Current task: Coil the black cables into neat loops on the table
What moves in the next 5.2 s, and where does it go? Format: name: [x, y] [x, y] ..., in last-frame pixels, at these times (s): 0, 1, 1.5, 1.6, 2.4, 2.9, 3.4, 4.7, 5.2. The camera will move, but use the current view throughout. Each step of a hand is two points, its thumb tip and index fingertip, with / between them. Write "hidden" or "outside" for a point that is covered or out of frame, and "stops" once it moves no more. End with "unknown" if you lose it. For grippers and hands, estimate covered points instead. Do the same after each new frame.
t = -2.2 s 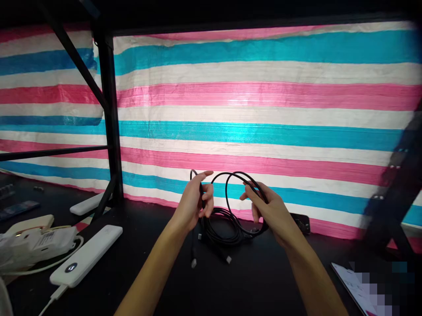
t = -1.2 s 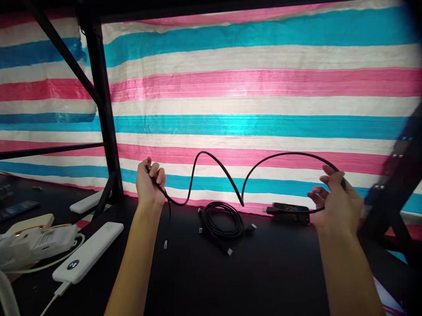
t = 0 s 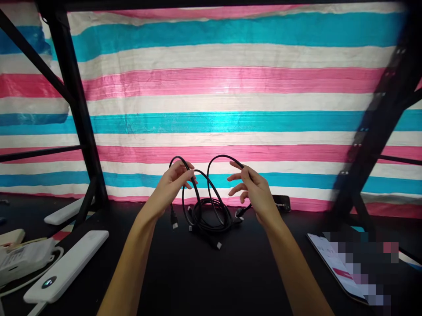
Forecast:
black HDMI cable: [210, 189] [209, 207] [208, 189] [209, 189] [201, 191] [215, 201] [217, 199] [219, 211] [212, 208]
left hand: [195, 170]/[195, 169] [195, 164]/[197, 168] [161, 154]/[167, 152] [163, 153]/[170, 153] [213, 174]/[211, 174] [207, 169]/[201, 172] [206, 178]/[203, 185] [212, 175]/[205, 194] [215, 178]/[210, 192]
right hand: [241, 166]/[230, 163] [223, 182]/[217, 183] [246, 170]/[240, 166] [246, 169]/[241, 165] [224, 172]/[212, 170] [219, 182]/[211, 181] [226, 181]/[222, 181] [233, 175]/[221, 172] [215, 185]/[208, 183]

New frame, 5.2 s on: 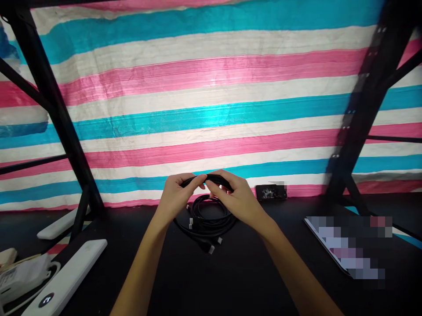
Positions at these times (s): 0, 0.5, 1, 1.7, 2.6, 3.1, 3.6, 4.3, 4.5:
black HDMI cable: [206, 206] [220, 176] [223, 165] [218, 179] [212, 186] [213, 191] [210, 196] [215, 198] [216, 203]
left hand: [206, 175]/[203, 189] [200, 169]/[192, 188] [200, 172]/[200, 175] [198, 174]/[187, 193] [196, 171]/[185, 187] [181, 162]/[189, 184] [184, 160]/[185, 185] [192, 165]/[192, 187] [193, 166]/[199, 182]
right hand: [207, 182]/[201, 181] [248, 154]/[241, 155] [262, 155]/[254, 147] [228, 166]/[237, 148] [227, 165]/[229, 151] [229, 165]/[226, 164] [225, 167]/[221, 168] [228, 163]/[228, 177] [219, 170]/[216, 175]

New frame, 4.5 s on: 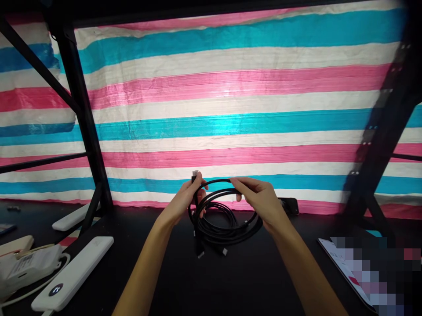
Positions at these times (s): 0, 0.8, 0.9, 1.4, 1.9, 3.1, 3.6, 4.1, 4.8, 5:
black HDMI cable: [226, 212] [220, 203] [223, 202] [226, 204] [231, 183] [222, 209] [222, 188] [226, 189] [200, 176] [202, 170]
left hand: [204, 173]/[209, 189] [205, 174]/[194, 179] [209, 174]/[197, 184] [212, 179]/[195, 192] [216, 182]/[201, 201] [216, 179]/[202, 198] [195, 173]/[192, 197] [204, 185]/[199, 205] [183, 183]/[187, 202] [187, 176]/[193, 198]
right hand: [230, 179]/[226, 184] [232, 176]/[228, 180] [239, 171]/[238, 183] [250, 167]/[246, 183] [265, 163]/[250, 168] [233, 176]/[231, 195] [239, 174]/[240, 186] [239, 174]/[241, 184] [197, 207]/[208, 190] [206, 192]/[211, 188]

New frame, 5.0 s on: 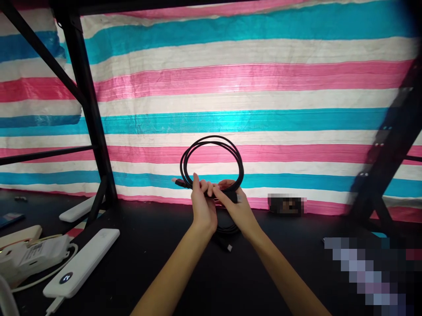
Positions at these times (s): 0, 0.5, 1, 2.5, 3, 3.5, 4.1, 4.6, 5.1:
black HDMI cable: [212, 166] [227, 160] [236, 166] [234, 199] [232, 187] [238, 175] [218, 192] [220, 213] [220, 214]
left hand: [197, 172]/[202, 195] [225, 180]/[227, 184] [214, 181]/[206, 184] [208, 166]/[216, 183] [222, 175]/[217, 180] [228, 182]/[222, 185] [208, 200]/[209, 201] [212, 213]/[212, 220] [205, 204]/[198, 204]
right hand: [215, 188]/[219, 185] [237, 176]/[235, 177] [251, 174]/[245, 169] [252, 186]/[244, 187] [253, 178]/[251, 178] [261, 179]/[263, 180] [228, 200]/[229, 202] [231, 217]/[239, 230] [241, 210]/[248, 219]

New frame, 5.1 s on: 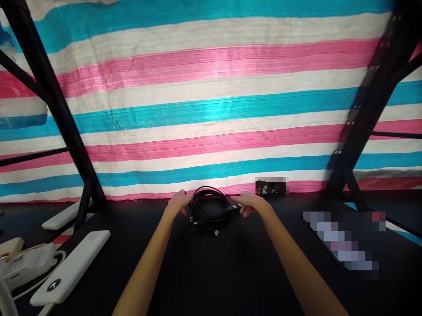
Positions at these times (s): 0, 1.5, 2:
left hand: [195, 196]/[188, 196] [185, 226]/[180, 215] [185, 226]/[180, 215]
right hand: [229, 197]/[237, 205] [242, 222]/[245, 212] [244, 226]/[244, 212]

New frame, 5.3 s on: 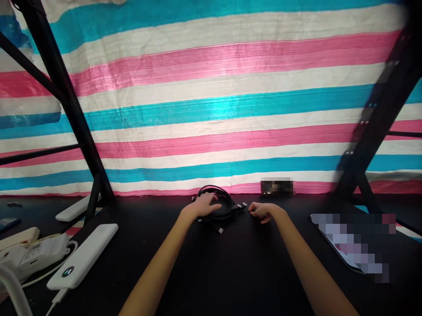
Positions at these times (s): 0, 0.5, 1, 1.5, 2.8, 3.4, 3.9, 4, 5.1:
black HDMI cable: [216, 201] [215, 202] [191, 203] [167, 205] [171, 192] [172, 197] [171, 202] [171, 203] [167, 206]
bundle of coiled black cables: [216, 212] [214, 211] [191, 214] [166, 217] stops
left hand: [219, 206]/[216, 200] [226, 225]/[220, 213] unknown

